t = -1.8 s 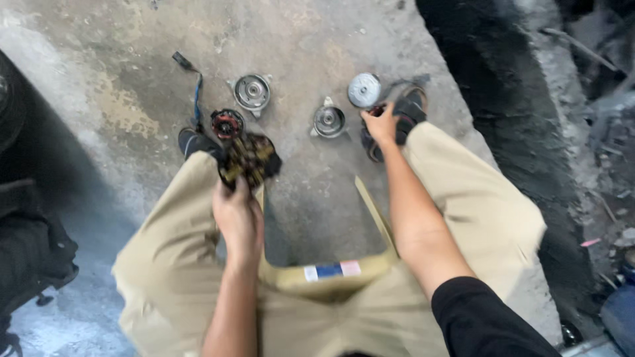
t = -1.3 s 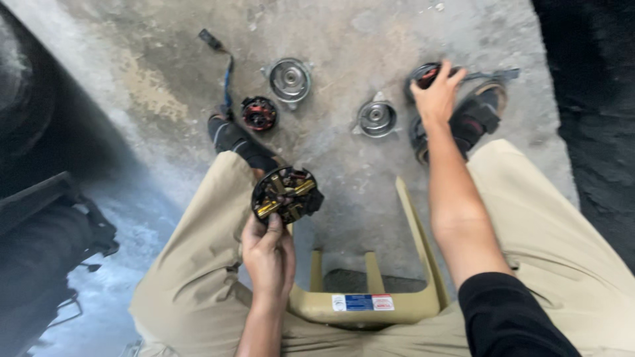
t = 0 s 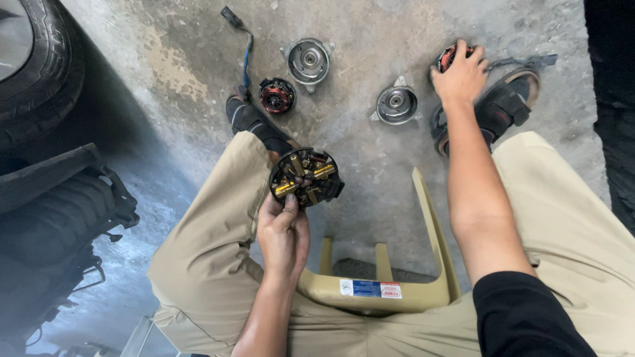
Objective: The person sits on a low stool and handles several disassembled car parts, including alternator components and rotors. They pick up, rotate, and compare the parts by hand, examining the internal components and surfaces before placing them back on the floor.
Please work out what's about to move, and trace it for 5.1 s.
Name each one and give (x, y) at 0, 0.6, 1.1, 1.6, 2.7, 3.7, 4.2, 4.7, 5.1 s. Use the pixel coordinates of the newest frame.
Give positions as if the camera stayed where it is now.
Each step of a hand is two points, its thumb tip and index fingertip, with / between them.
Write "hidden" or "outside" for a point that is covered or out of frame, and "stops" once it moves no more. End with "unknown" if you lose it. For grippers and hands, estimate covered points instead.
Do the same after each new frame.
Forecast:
black brush holder plate with brass guides: (305, 178) (304, 178) (294, 188) (302, 198) (300, 193) (301, 198) (296, 196) (301, 194) (302, 191)
copper-wound rotor: (451, 58) (455, 58) (449, 59) (476, 79) (458, 66) (483, 72) (456, 78) (453, 71) (454, 69)
left hand: (293, 194)/(295, 173) (292, 197)/(295, 176) (283, 207)/(283, 188) (288, 219)/(289, 202) (289, 213)/(288, 195) (288, 218)/(289, 199) (283, 219)/(283, 201) (288, 215)/(288, 197) (288, 215)/(288, 196)
right hand: (431, 67)/(461, 35) (452, 45)/(478, 24) (431, 77)/(450, 37) (493, 74)/(472, 61) (434, 70)/(465, 44) (465, 58)/(504, 43) (432, 81)/(465, 58) (432, 75)/(466, 50) (431, 74)/(468, 45)

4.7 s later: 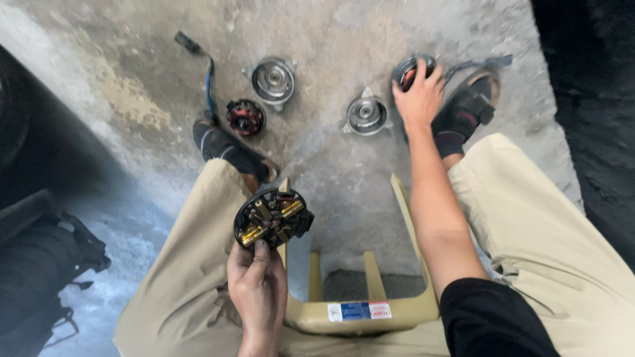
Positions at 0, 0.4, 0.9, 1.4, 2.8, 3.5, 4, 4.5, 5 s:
black brush holder plate with brass guides: (272, 218) (273, 216) (284, 199) (303, 207) (330, 243) (355, 239) (360, 281) (374, 308) (375, 315)
left hand: (261, 243)/(260, 223) (261, 243)/(259, 223) (272, 220)/(271, 198) (282, 223)/(279, 193) (308, 267)/(302, 249) (331, 241)/(337, 225) (352, 297)/(345, 279) (374, 335)/(362, 314) (369, 333)/(362, 316)
right hand: (393, 81)/(421, 54) (391, 80)/(422, 50) (339, 165)/(316, 112) (309, 219)/(309, 186) (316, 225)/(319, 192) (354, 251)/(367, 224) (365, 279)/(378, 260) (377, 298)/(393, 271) (379, 313)/(391, 285)

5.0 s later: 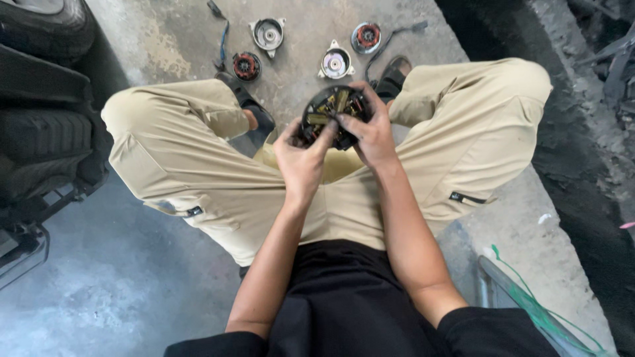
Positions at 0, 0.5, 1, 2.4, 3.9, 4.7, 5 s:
black brush holder plate with brass guides: (336, 117) (330, 117) (327, 122) (325, 114) (316, 112) stops
left hand: (332, 126)/(326, 116) (323, 125)/(318, 116) (320, 130)/(313, 118) (316, 123)/(310, 110) (301, 125)/(295, 100) (305, 126)/(304, 101) (303, 114)/(303, 100)
right hand: (340, 118)/(347, 91) (336, 130)/(344, 95) (338, 138)/(342, 104) (342, 118)/(336, 93) (330, 109)/(326, 99) (333, 108)/(328, 98) (332, 111)/(331, 95)

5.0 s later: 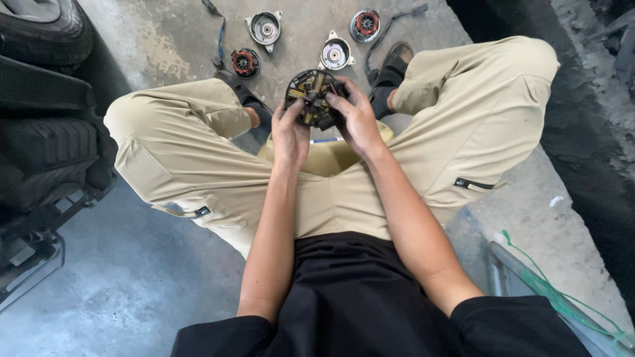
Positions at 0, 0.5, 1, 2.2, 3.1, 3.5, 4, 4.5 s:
black brush holder plate with brass guides: (316, 98) (308, 88) (310, 87) (310, 90) (322, 22) (336, 13) (332, 9) (326, 13)
left hand: (299, 103)/(299, 89) (297, 101)/(289, 88) (302, 104)/(288, 90) (302, 104)/(293, 97) (319, 14)/(306, 5) (330, 9)/outside (327, 11)/(320, 2) (250, 47)/(251, 48)
right hand: (329, 98)/(326, 83) (320, 106)/(321, 88) (324, 102)/(321, 85) (320, 96)/(320, 81) outside (363, 47)/(356, 29) (370, 30)/(360, 12) (365, 22)/(367, 13)

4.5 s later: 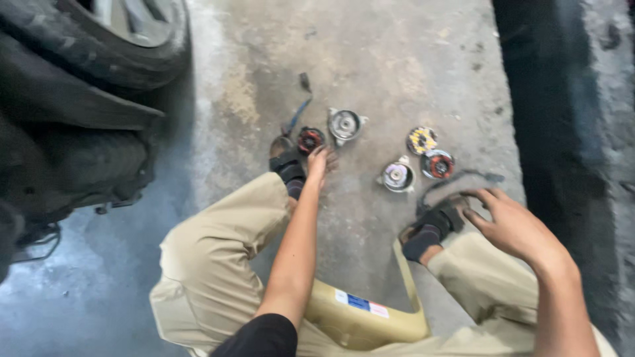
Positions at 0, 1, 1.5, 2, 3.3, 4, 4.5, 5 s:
copper rotor on black brush plate assembly: (311, 140) (310, 145) (315, 148) (313, 153) (286, 178) (315, 155) (351, 250) (373, 345)
silver motor housing with mounting tabs: (344, 125) (344, 125) (344, 125) (344, 125) (344, 125) (380, 142) (508, 213) outside
left hand: (334, 140)/(333, 135) (324, 135)/(286, 137) (328, 135)/(285, 141) (296, 133)/(304, 133) (259, 183)/(276, 154) (289, 161)/(309, 132) (321, 261)/(336, 203) outside/(365, 303)
right hand: (464, 212)/(468, 196) (455, 223)/(458, 210) (309, 156)/(323, 123) (306, 156)/(318, 126) (369, 150)/(375, 150) (389, 137)/(376, 132) (603, 248)/(528, 163) outside/(544, 310)

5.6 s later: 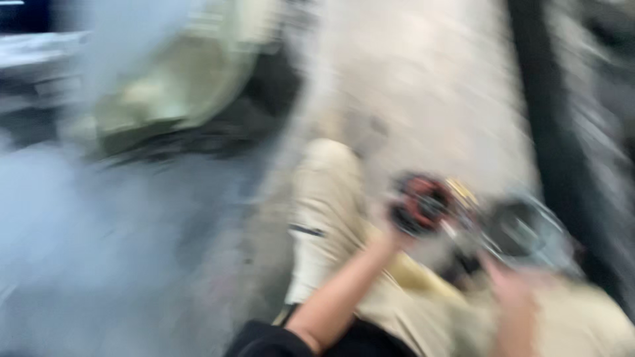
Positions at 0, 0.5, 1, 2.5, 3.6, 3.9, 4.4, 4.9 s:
copper rotor on black brush plate assembly: (420, 204) (416, 183) (431, 158) (444, 147) (432, 154) (435, 155) (420, 152) (420, 153)
silver motor housing with mounting tabs: (524, 236) hidden hidden (494, 141) (530, 154) (493, 142) (442, 140) (442, 141)
left hand: (397, 189)/(422, 181) (398, 162)/(419, 152) (411, 136)/(432, 134) (415, 149)/(431, 127) (410, 151)/(427, 123) (416, 154)/(431, 126) (417, 158)/(433, 129) (420, 157)/(434, 130)

